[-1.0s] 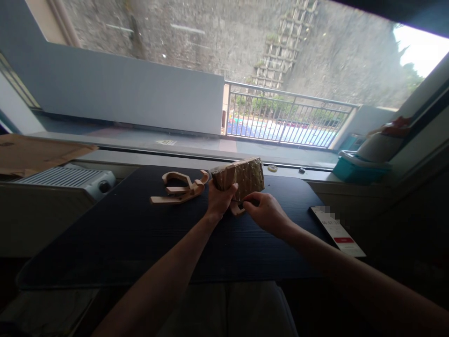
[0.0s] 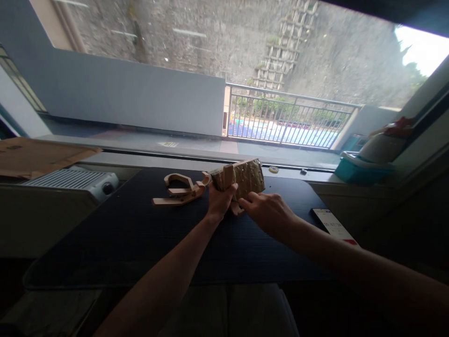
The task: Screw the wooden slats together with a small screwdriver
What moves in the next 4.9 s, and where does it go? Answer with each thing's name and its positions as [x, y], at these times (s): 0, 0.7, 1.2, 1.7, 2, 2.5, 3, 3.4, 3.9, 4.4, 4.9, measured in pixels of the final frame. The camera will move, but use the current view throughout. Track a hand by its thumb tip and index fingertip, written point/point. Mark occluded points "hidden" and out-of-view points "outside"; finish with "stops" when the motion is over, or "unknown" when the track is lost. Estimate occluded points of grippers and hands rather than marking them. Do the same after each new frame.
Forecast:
tape-wrapped block: [241, 179] [240, 179] [239, 178] [240, 178] [240, 178] [237, 178] [237, 177] [243, 184] [257, 196] [253, 199] [252, 199]
small black screwdriver: [241, 203] [241, 204] [242, 204] [245, 204] [247, 206] [243, 204] [259, 201] [272, 199] [278, 186] [277, 190] [275, 190]
curved wooden slat: [232, 194] [230, 192] [231, 193] [232, 194] [232, 193] [229, 194] [228, 192] [221, 184] [235, 194] [233, 199] [231, 200]
left hand: [235, 184]/[223, 179] [234, 184]/[222, 179] [235, 184]/[222, 179] [233, 185]/[221, 180] [233, 184]/[220, 179] [231, 183]/[218, 179] [231, 183]/[218, 179] [228, 176]/[230, 181] [234, 188]/[232, 183] [241, 220]/[224, 185] [230, 219]/[225, 187]
right hand: [250, 207]/[241, 204] [247, 210]/[237, 208] [243, 208]/[242, 202] [245, 203]/[243, 202] [246, 209]/[240, 203] [244, 204]/[242, 202] [241, 206]/[236, 207] [270, 194]/[265, 196] [274, 184]/[273, 191] [273, 188]/[272, 190] [273, 189]/[272, 190]

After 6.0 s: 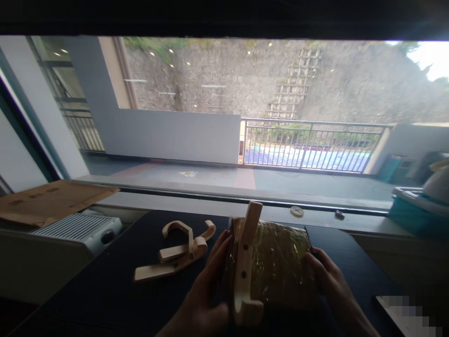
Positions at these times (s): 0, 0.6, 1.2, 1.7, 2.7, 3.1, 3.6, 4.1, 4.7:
tape-wrapped block: [272, 266] [272, 279] [264, 291] [264, 290] [258, 292] [257, 335] outside stops
small black screwdriver: [310, 247] [295, 311] outside [335, 301] [337, 326] [330, 273] [357, 303] outside outside
curved wooden slat: [245, 261] [241, 289] [262, 327] [286, 325] [298, 280] [277, 267] [260, 286] stops
curved wooden slat: [185, 227] [185, 227] [185, 227] [185, 227] [182, 216] [189, 200] [288, 297] [340, 336] outside
left hand: [238, 301]/[231, 239] [238, 276]/[230, 246] outside/[259, 288] outside/[247, 295] [176, 219]/[180, 221] [184, 202]/[190, 192] [302, 324]/[316, 330] [260, 242]/[260, 219] outside/[208, 320]
right hand: [308, 251]/[300, 252] [277, 327]/[281, 303] outside/[300, 332] [315, 307]/[307, 288] [311, 336]/[314, 309] [316, 284]/[307, 280] [324, 311]/[305, 251] [376, 316]/[371, 335] outside/[336, 325]

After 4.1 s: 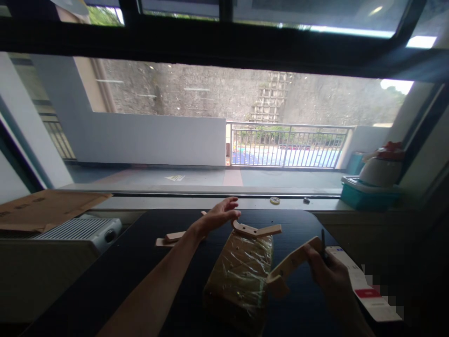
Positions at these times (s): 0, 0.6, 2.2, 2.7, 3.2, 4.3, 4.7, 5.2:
small black screwdriver: [324, 251] [300, 263] hidden hidden [280, 270] [280, 268] [280, 267] [281, 271]
curved wooden slat: [291, 263] [261, 275] hidden hidden [244, 277] stops
left hand: [241, 215]/[242, 203] [211, 290]/[211, 257] unknown
right hand: [306, 244]/[307, 258] [282, 255]/[286, 254] unknown

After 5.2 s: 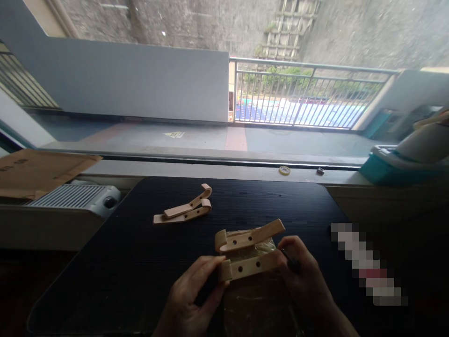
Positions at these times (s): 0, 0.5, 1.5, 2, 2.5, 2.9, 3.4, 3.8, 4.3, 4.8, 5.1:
curved wooden slat: [250, 267] [251, 265] hidden hidden [254, 267] [253, 266] [252, 267] [252, 267] [251, 266] [269, 262] [270, 261]
curved wooden slat: [189, 207] [189, 207] [173, 196] [166, 197] stops
curved wooden slat: [184, 216] [184, 216] [184, 216] [185, 215] [163, 204] stops
small metal screw: hidden hidden hidden hidden hidden hidden [163, 240] [170, 228] [203, 219] hidden hidden
left hand: [223, 281]/[226, 262] [221, 288]/[217, 255] [160, 201]/[162, 198] [164, 220]/[173, 213] [155, 215]/[161, 213] [167, 223]/[170, 223] [158, 232]/[163, 234] [168, 230]/[169, 231] [198, 220]/[203, 220] [266, 262]/[260, 276] [266, 264]/[264, 274]

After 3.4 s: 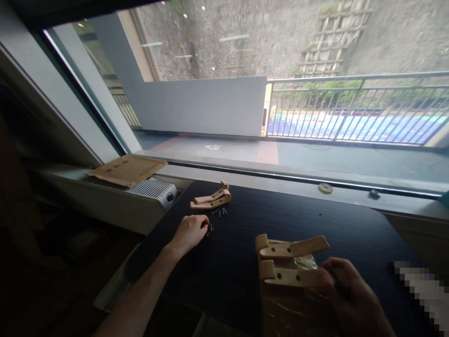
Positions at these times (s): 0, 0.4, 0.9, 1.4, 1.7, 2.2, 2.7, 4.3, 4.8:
small black screwdriver: [340, 285] [340, 284] [336, 281] [332, 277] [332, 278] [331, 277] [357, 287] hidden hidden
curved wooden slat: [290, 277] [291, 277] [290, 275] [311, 274] [311, 274] [312, 274] [319, 275] [311, 278] hidden
small metal screw: [209, 232] [214, 223] [248, 218] hidden hidden hidden hidden hidden hidden
left hand: [206, 224]/[208, 227] [213, 225]/[213, 226] [245, 218]/[247, 219] [309, 271]/[302, 284] [308, 275]/[305, 285] [307, 277]/[312, 288] [305, 274]/[306, 288] [306, 276]/[306, 283] [305, 279]/[306, 285]
right hand: [321, 271]/[322, 269] [321, 271]/[322, 269] [321, 271]/[322, 268] [323, 267]/[324, 268] [322, 268]/[323, 267] [323, 268]/[323, 266] [377, 307]/[345, 281] unknown

